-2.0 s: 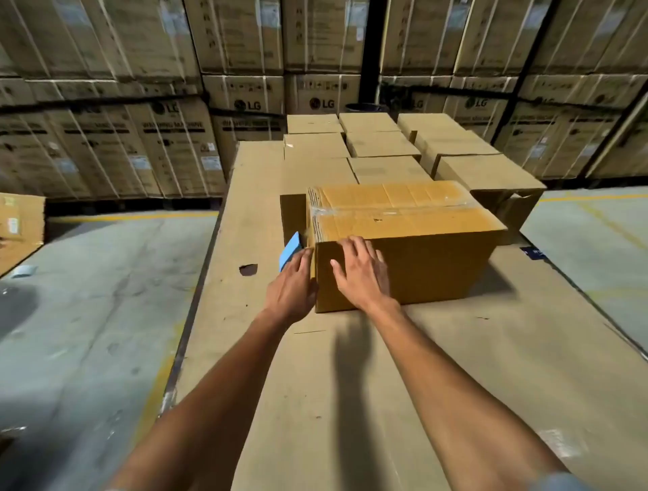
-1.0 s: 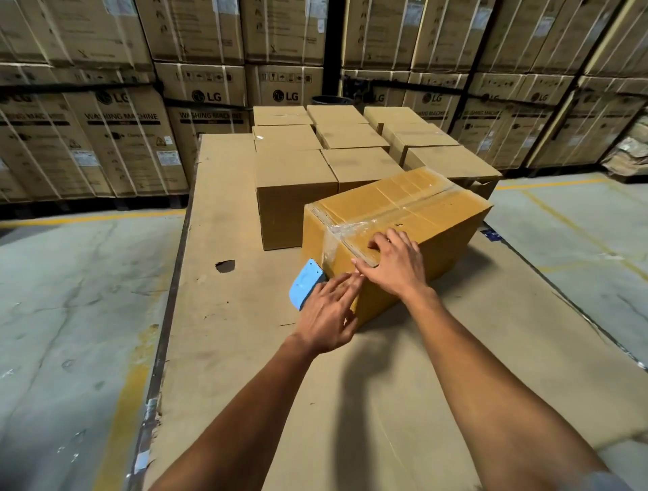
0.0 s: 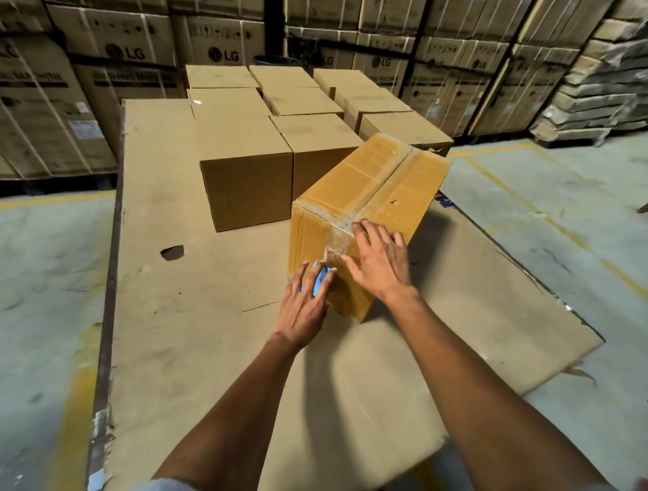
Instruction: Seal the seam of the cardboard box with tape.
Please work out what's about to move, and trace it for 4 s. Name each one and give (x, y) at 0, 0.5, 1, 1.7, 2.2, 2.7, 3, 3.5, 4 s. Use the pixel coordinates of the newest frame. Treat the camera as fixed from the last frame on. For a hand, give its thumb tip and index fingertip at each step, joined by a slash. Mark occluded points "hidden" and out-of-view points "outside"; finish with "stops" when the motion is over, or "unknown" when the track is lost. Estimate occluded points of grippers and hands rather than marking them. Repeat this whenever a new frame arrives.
blue tape cutter with tape roll: (319, 283) (318, 276) (319, 270) (319, 274) (322, 281) (322, 278) (321, 289) (309, 281) (297, 312)
left hand: (320, 311)/(327, 271) (325, 304)/(330, 265) (326, 302)/(330, 270) (324, 300)/(330, 266) (325, 297)/(334, 265) (325, 291)/(333, 260) (324, 302)/(329, 275) (317, 297)/(319, 265) (294, 287)/(306, 276)
right hand: (346, 255)/(359, 225) (342, 252)/(356, 220) (339, 251)/(356, 221) (338, 265)/(356, 222) (339, 270)/(356, 222) (340, 265)/(356, 221) (337, 271)/(356, 221) (331, 272)/(352, 218) (326, 301)/(306, 248)

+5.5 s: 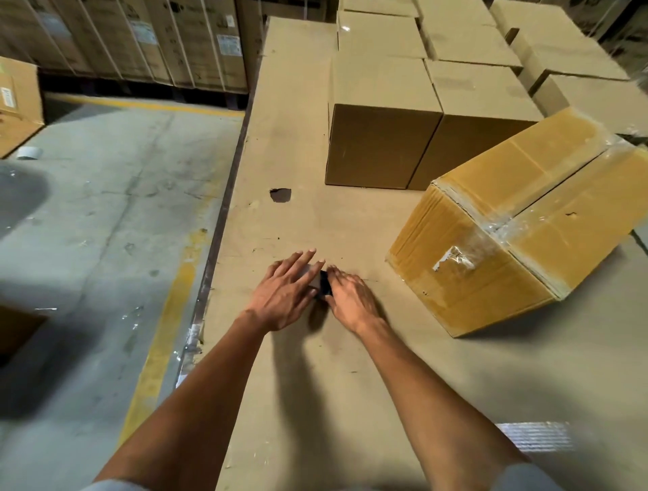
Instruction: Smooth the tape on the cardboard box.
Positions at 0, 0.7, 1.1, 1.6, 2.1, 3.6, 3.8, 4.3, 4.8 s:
yellow-brown taped cardboard box: (526, 218) (526, 218) (520, 224) (522, 225) (528, 229) (523, 226) (524, 227) (523, 228) (529, 235)
blue tape cutter with tape roll: (317, 283) (383, 343) stops
left hand: (315, 287)/(320, 258) (413, 258)/(410, 225) (479, 236)/(484, 206) (469, 245)/(474, 202) (465, 254)/(477, 203) (460, 251)/(478, 205) (480, 233)/(479, 206) (452, 255)/(479, 207) (465, 260)/(486, 219)
right hand: (326, 296)/(332, 265) (451, 246)/(481, 198) (498, 244)/(529, 223) (470, 251)/(524, 227) (471, 253)/(526, 226) (471, 256)/(524, 227) (488, 248)/(523, 229) (475, 257)/(521, 229) (488, 266)/(525, 241)

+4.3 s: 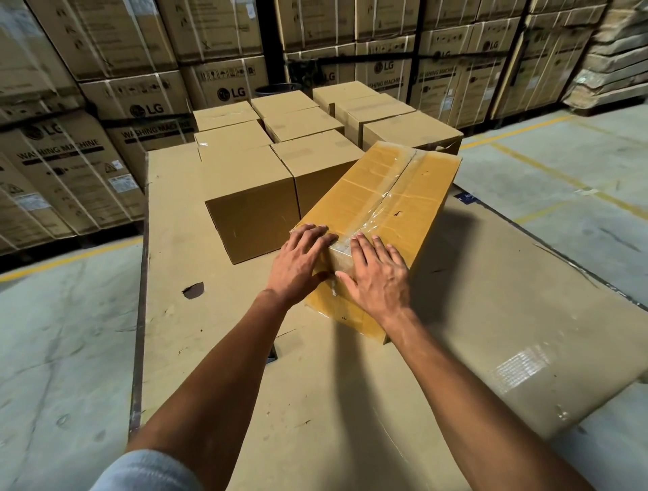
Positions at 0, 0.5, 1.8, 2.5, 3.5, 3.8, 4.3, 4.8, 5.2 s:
yellow-brown taped cardboard box: (380, 233) (390, 239) (407, 248) (403, 251) (392, 243) stops
left hand: (333, 276)/(330, 233) (338, 275)/(336, 239) (365, 285)/(355, 255) (369, 283)/(367, 259) (373, 287)/(376, 247) (362, 279)/(373, 255) (373, 277)/(377, 239) (370, 268)/(374, 251) (369, 271)/(371, 249)
right hand: (339, 270)/(360, 236) (349, 273)/(365, 243) (384, 270)/(388, 256) (382, 284)/(384, 259) (378, 278)/(382, 239) (384, 286)/(383, 255) (379, 274)/(382, 238) (377, 265)/(382, 256) (379, 268)/(385, 252)

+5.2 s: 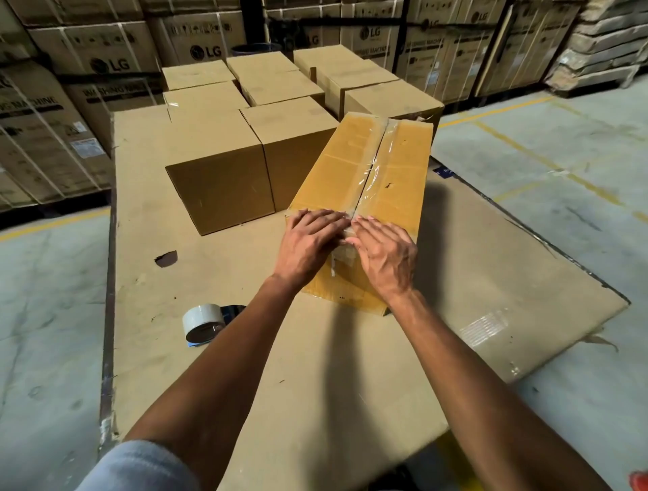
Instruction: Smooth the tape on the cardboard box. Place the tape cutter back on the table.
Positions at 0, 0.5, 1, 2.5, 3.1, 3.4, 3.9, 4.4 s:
yellow-brown taped cardboard box: (362, 208) (363, 207) (363, 203) (342, 196) (334, 193) (330, 190) (327, 185) (326, 178)
left hand: (343, 236)/(345, 215) (338, 236)/(343, 214) (338, 247)/(338, 212) (350, 245)/(346, 212) (310, 236)/(319, 187) (286, 238)/(292, 181) (273, 228)/(285, 173) (267, 286)/(259, 243)
right hand: (352, 233)/(359, 218) (354, 235)/(361, 219) (348, 267)/(362, 217) (356, 213)/(349, 191) (377, 207)/(379, 160) (370, 213)/(361, 163) (363, 216)/(356, 163) (325, 248)/(312, 214)

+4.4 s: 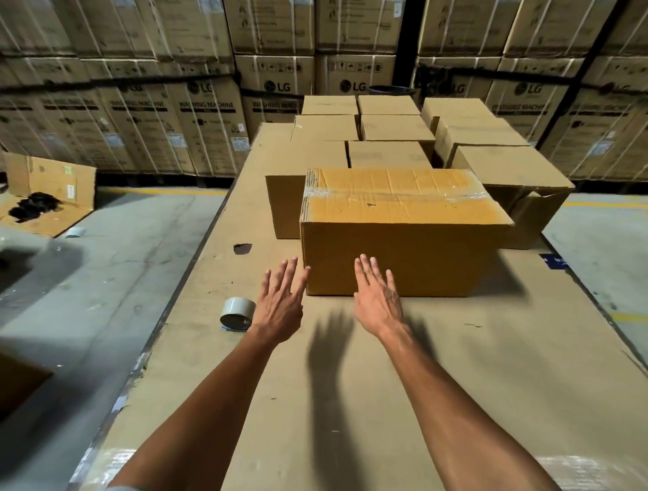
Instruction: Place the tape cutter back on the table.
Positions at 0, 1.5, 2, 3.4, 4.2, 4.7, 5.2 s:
blue tape cutter with tape roll: (240, 315) (249, 313) (255, 316) (259, 311) (254, 308) (257, 301) (253, 259)
left hand: (297, 306)/(304, 265) (250, 322)/(243, 294) (256, 317)/(258, 295) (256, 307)/(255, 289) (252, 302)/(245, 279) (255, 317)/(250, 278) (246, 273)/(253, 245)
right hand: (363, 293)/(362, 256) (270, 318)/(273, 323) (277, 323)/(275, 323) (282, 319)/(279, 315) (293, 315)/(288, 314) (282, 305)/(289, 303) (277, 264)/(276, 261)

